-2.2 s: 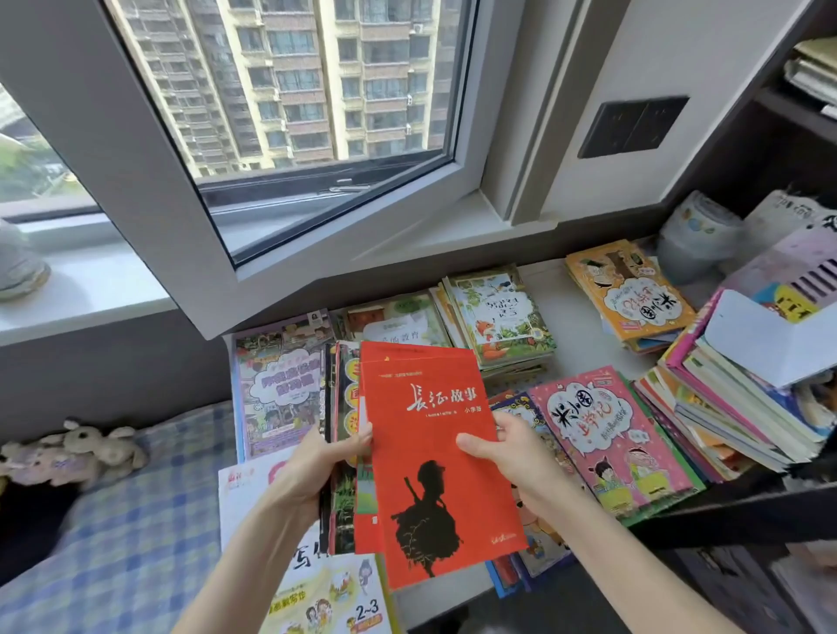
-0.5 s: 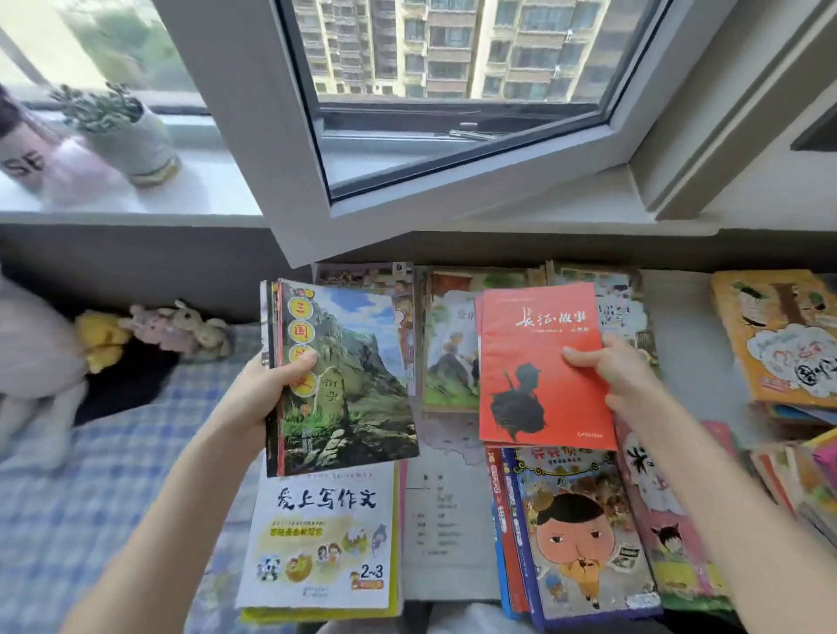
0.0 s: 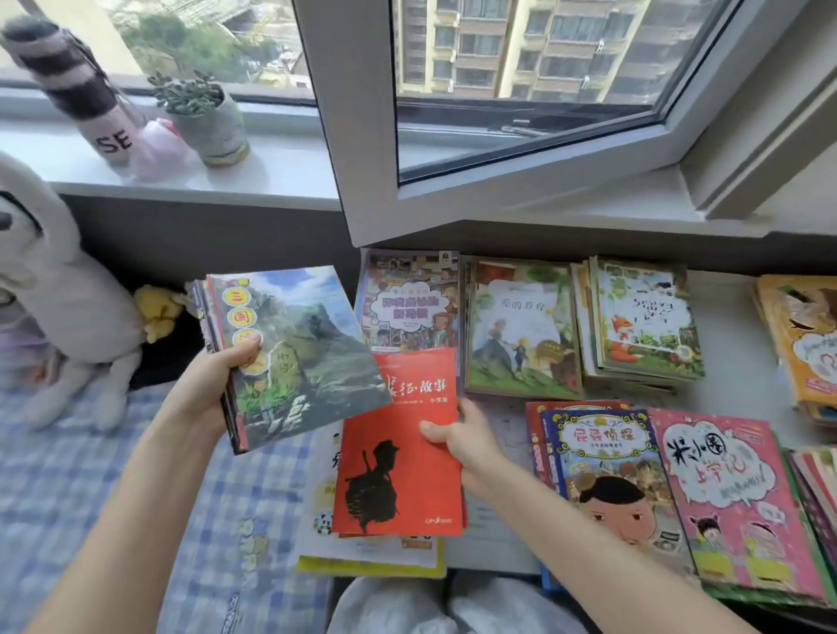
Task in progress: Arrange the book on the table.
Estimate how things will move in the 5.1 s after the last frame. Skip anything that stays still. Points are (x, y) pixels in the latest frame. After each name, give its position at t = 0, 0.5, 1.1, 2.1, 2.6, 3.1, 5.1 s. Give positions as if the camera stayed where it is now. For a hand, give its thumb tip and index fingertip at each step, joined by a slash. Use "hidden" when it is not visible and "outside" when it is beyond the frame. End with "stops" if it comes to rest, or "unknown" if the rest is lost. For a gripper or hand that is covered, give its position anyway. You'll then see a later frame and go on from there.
book with mountain landscape cover: (298, 353) (350, 370) (613, 407) (753, 453) (769, 439) (791, 353) (704, 296)
brown cartoon detective book: hidden hidden (463, 376) (606, 490) (607, 521) stops
orange cartoon book: (804, 337) (804, 337) (804, 337) (804, 337) (804, 337) (804, 337) (583, 371)
left hand: (265, 337)/(275, 326) (320, 349)/(329, 344) (427, 315)/(448, 348) (578, 423)/(612, 464) (549, 437)/(517, 458) (547, 347)/(539, 365) unknown
right hand: (418, 429)/(432, 407) (430, 404)/(451, 437) (649, 410)/(653, 398) (801, 461)/(810, 442) (814, 442)/(835, 420) outside (713, 398)/(689, 355)

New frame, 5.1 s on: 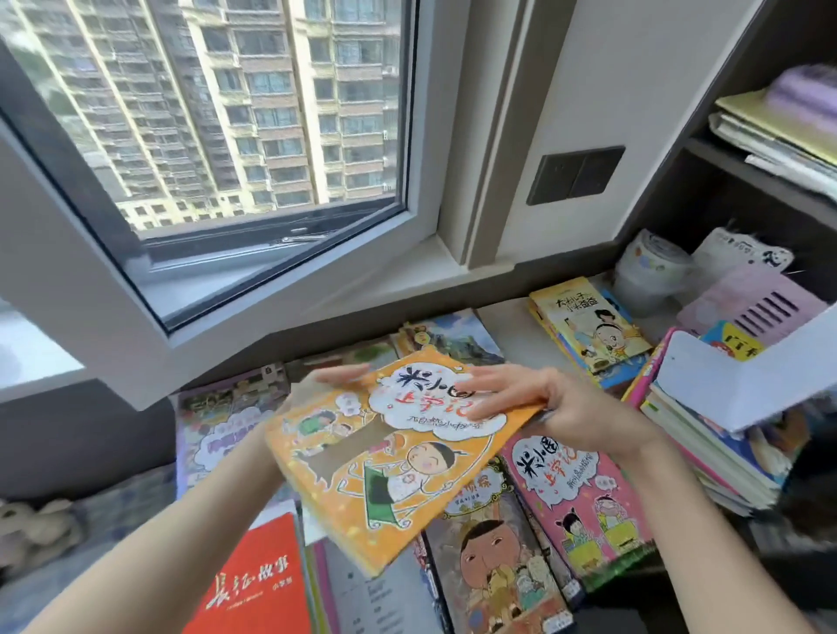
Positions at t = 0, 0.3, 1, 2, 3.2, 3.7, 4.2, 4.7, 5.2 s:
orange cartoon book: (399, 451) (412, 468) (450, 460) (574, 485) stops
white reading guide booklet: hidden hidden (345, 487) (350, 471) (393, 495) (465, 370) (470, 355) stops
yellow cartoon family book: (588, 322) (588, 322) (588, 322) (588, 322) (588, 322) (588, 322) (588, 322) (599, 304) (552, 274)
blue pigeon detective book: hidden hidden hidden hidden hidden hidden (634, 361) (582, 315) (554, 299)
right hand: (490, 437)/(457, 410) (497, 387)/(481, 335) (494, 452)/(495, 468) (529, 405)/(548, 375) (451, 496)/(436, 491) (505, 378)/(503, 376) (551, 365)/(584, 325) (590, 334)/(601, 318) (542, 312)/(560, 309)

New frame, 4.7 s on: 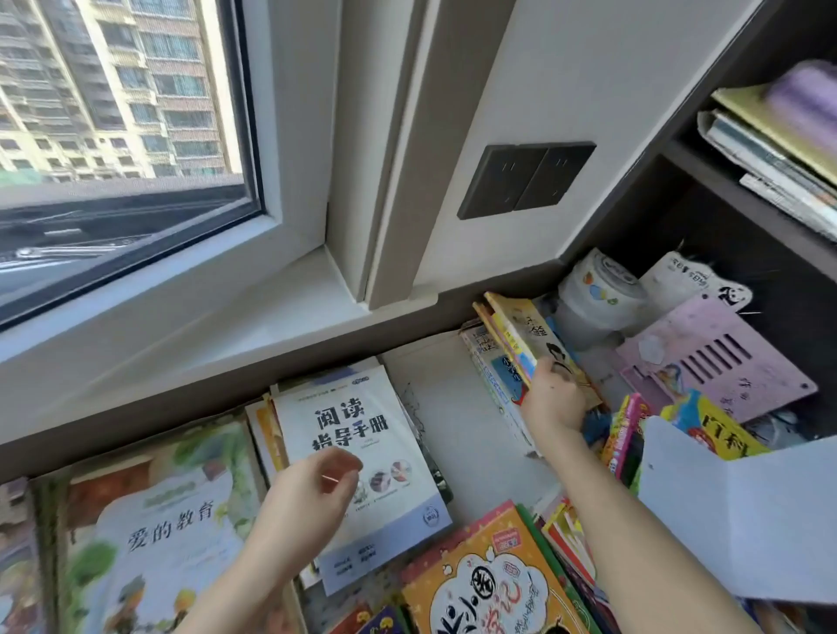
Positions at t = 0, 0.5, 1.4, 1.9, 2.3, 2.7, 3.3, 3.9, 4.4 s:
yellow cartoon family book: (547, 350) (500, 350) outside outside (367, 453) (359, 464) stops
blue pigeon detective book: (526, 366) (504, 405) outside outside outside outside outside outside outside
yellow comic psychology book: hidden (453, 376) (101, 508) (95, 570) (29, 586) (19, 581) outside outside outside
left hand: (357, 461)/(368, 458) (428, 434)/(414, 413) outside outside outside outside outside outside unknown
right hand: (534, 391)/(548, 370) (483, 417)/(511, 410) outside outside (399, 481)/(403, 466) outside/(228, 633) outside outside outside

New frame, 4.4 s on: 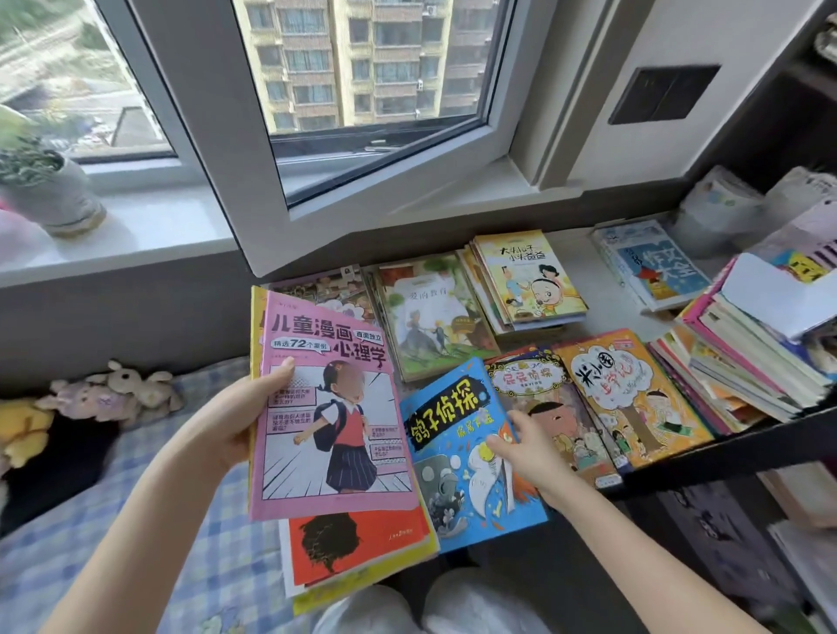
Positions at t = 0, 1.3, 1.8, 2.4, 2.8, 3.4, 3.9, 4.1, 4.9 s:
pink comic psychology book: (333, 408) (507, 311) (411, 299) (316, 278) (316, 278) hidden hidden hidden hidden
yellow comic psychology book: (258, 373) (362, 377) (246, 398) (246, 404) (331, 336) (317, 330) stops
thick blue and white composition book: (651, 264) (651, 264) (651, 264) (651, 264) (651, 264) (651, 264) (651, 264) (654, 259) (632, 278)
left hand: (301, 361)/(316, 380) (378, 323)/(403, 351) (206, 357)/(229, 375) (186, 373)/(214, 383) (305, 322)/(306, 328) (447, 250)/(437, 244) (538, 219)/(542, 219) (545, 228)/(551, 228) (625, 270)/(617, 280)
right hand: (486, 433)/(487, 426) (516, 363)/(511, 367) (460, 328)/(453, 326) (394, 296)/(385, 290) (475, 306)/(468, 303) (607, 278)/(610, 273) (613, 291)/(655, 275) (621, 266)/(661, 274) (666, 265)/(675, 292)

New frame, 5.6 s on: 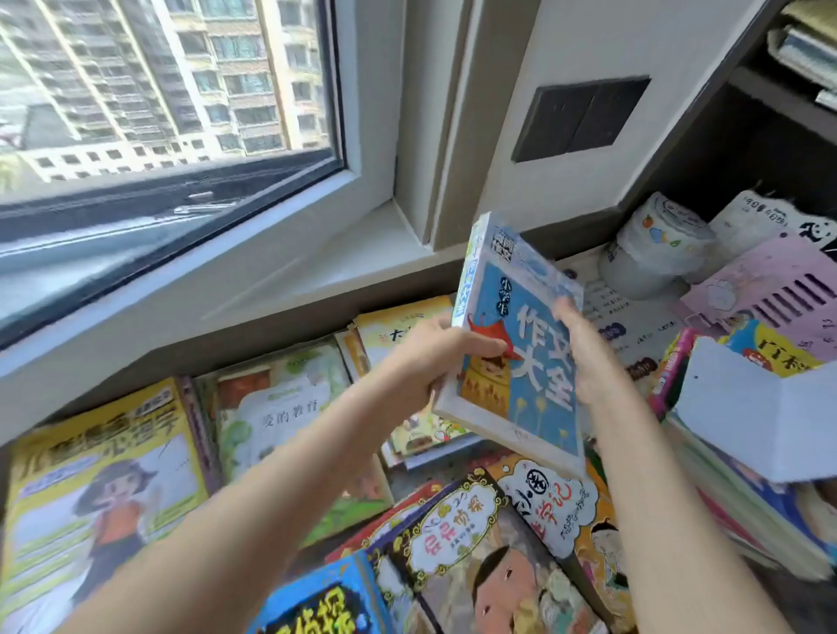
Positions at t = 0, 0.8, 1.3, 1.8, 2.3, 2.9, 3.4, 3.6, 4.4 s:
thick blue and white composition book: (521, 346) outside outside stops
white L-shaped bookend: (765, 408) (765, 408) (765, 408) (829, 404) (790, 374) (606, 294) stops
encyclopedia with girl on cover: (769, 350) (769, 350) (769, 350) (769, 350) (769, 350) (769, 350) (769, 350) (769, 350) (705, 392)
left hand: (507, 354)/(494, 343) outside (238, 590)/outside (541, 473)/(524, 496) (506, 390)/(509, 410) (472, 339)/(477, 353) (518, 346)/(528, 355) (602, 363)/(609, 373) (669, 394)/(666, 400)
right hand: (551, 293)/(531, 324) outside/(185, 633) (382, 531)/(399, 513) (804, 481)/outside outside (647, 290)/(638, 298) (627, 305)/(614, 304) (781, 337)/(791, 329) (732, 427)/(765, 464)

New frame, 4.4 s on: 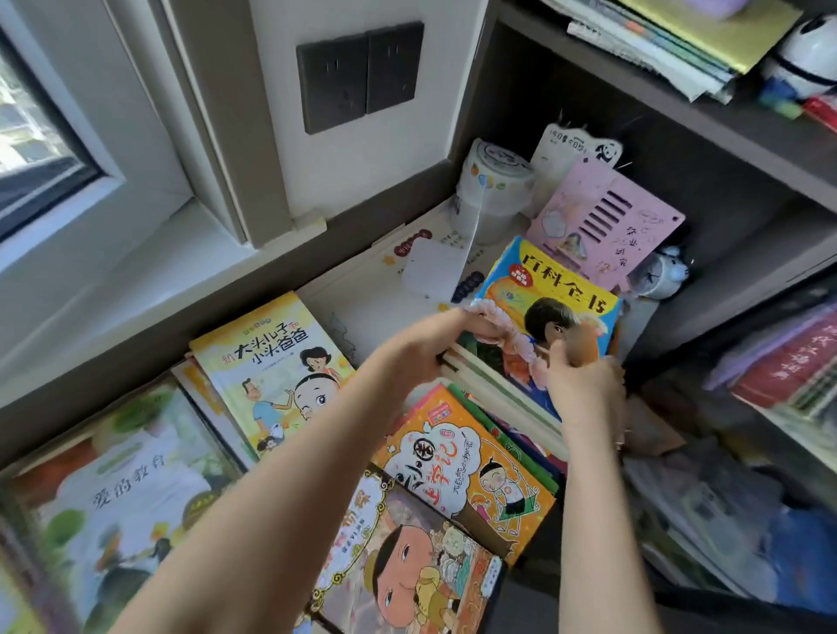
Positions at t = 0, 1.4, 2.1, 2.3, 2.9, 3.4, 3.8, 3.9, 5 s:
encyclopedia with girl on cover: (539, 320) (398, 333) (389, 323) (359, 325) hidden hidden hidden hidden hidden
insect encyclopedia with beetle cover: hidden (256, 496) (281, 431) (293, 421) (419, 311) (405, 322) (416, 311) stops
white time-management book: hidden outside (99, 507) (118, 488) (177, 448) (167, 475) (147, 501) (146, 524) (387, 323)
green pigeon detective book: hidden outside (75, 485) (91, 469) (64, 490) (48, 519) (15, 565) outside (150, 475)
left hand: (502, 334)/(501, 341) outside/(115, 590) (146, 503)/(186, 468) (158, 486)/(197, 440) (139, 502)/(163, 453) (141, 546)/(168, 478) (84, 534)/(120, 508) outside/(82, 537) (78, 465)/(116, 460)
right hand: (559, 346)/(592, 368) (429, 310)/(442, 313) (394, 284)/(412, 267) (286, 319)/(310, 339) (413, 290)/(426, 289) (389, 275)/(400, 266) (199, 467)/(225, 463) (189, 490)/(217, 491) (400, 297)/(394, 291)

